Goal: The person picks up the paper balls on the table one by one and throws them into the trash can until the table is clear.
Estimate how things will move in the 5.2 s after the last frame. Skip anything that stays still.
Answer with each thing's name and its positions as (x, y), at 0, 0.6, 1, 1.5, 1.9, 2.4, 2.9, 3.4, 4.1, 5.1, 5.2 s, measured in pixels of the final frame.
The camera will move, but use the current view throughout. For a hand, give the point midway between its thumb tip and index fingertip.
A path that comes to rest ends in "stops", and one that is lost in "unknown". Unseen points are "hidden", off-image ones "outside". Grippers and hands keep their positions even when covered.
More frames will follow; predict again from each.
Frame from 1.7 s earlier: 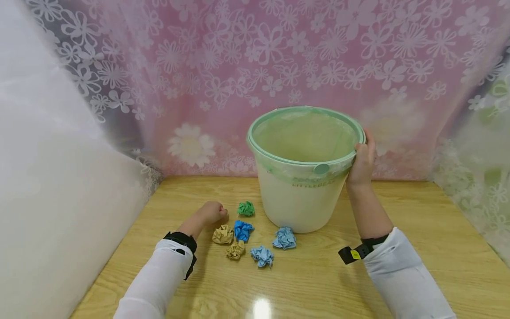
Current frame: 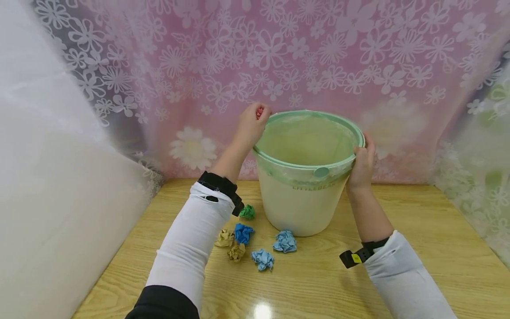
tan paper ball: (226, 238) (226, 238) (226, 238) (226, 238) (226, 238) (226, 238) (230, 236) (226, 236) (224, 222) (227, 153) (229, 146)
left hand: (274, 112) (296, 115) (282, 115) (255, 137) (241, 184) (238, 218) (241, 234) (235, 240) (232, 224) (235, 155) (237, 147)

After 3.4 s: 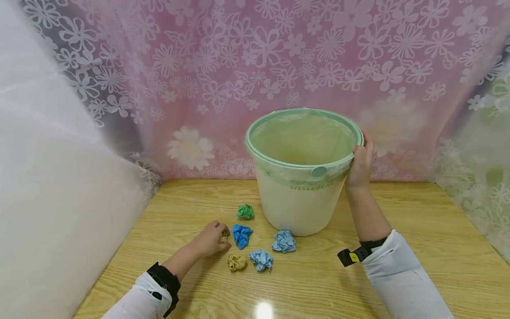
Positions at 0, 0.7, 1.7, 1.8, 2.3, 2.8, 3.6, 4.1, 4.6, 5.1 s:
tan paper ball: (224, 237) (221, 223) (221, 154) (223, 146) (240, 124) (269, 116) (287, 123) hidden hidden hidden
left hand: (233, 240) (230, 225) (232, 155) (234, 147) (252, 121) (280, 115) (304, 119) (306, 114) (282, 101) (250, 110)

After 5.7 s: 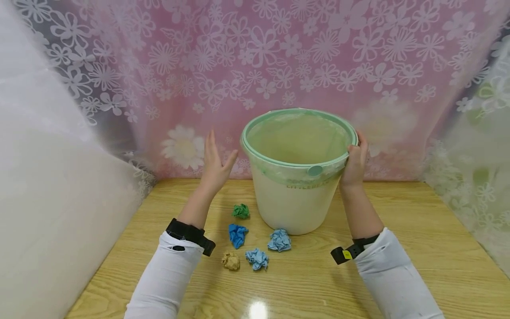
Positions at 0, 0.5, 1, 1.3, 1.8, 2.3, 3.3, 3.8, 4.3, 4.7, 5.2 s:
green paper ball: (241, 212) (241, 212) (241, 212) (246, 208) (248, 210) (248, 212) (238, 202) (229, 177) (223, 137) (227, 119) (270, 103)
left hand: (228, 140) (244, 172) (254, 194) (256, 204) (258, 213) (255, 218) (242, 207) (234, 181) (229, 139) (236, 115) (280, 103)

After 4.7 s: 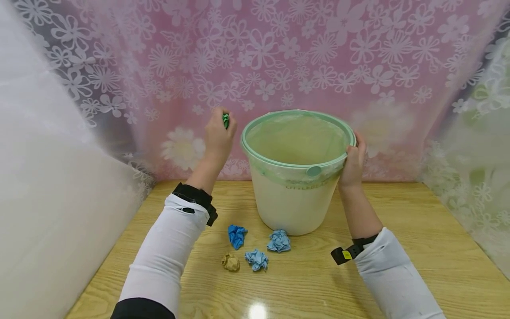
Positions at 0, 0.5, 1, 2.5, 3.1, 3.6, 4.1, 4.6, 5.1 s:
green paper ball: (226, 120) (269, 104) (292, 118) hidden hidden hidden hidden hidden hidden
left hand: (235, 116) (278, 104) (304, 124) (278, 126) (254, 157) (244, 195) (258, 229) (253, 238) (250, 242)

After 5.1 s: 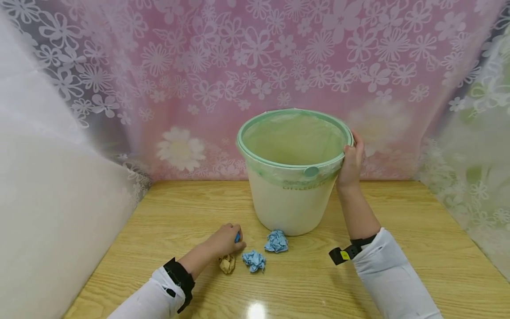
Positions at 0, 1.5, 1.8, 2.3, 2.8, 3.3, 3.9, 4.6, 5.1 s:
dark blue paper ball: (237, 237) (229, 217) (225, 199) (230, 167) (254, 134) (268, 121) (285, 127) hidden hidden
left hand: (247, 243) (240, 220) (238, 200) (245, 167) (268, 136) (279, 124) (293, 134) (300, 114) (295, 113)

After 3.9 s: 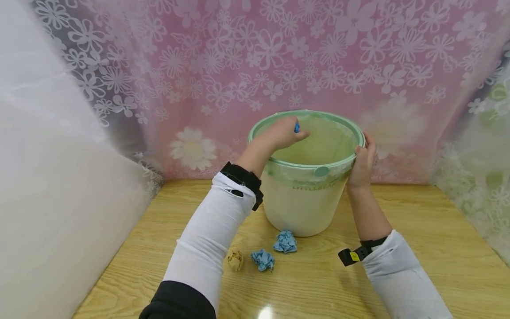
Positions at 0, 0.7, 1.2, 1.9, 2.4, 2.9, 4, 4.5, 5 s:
tan paper ball: (235, 260) (235, 260) (235, 260) (235, 260) (235, 260) hidden (243, 255) (247, 242) (250, 214)
left hand: (305, 134) (311, 115) (307, 114) (279, 143) (252, 190) (260, 248) (251, 258) (254, 242) (259, 214)

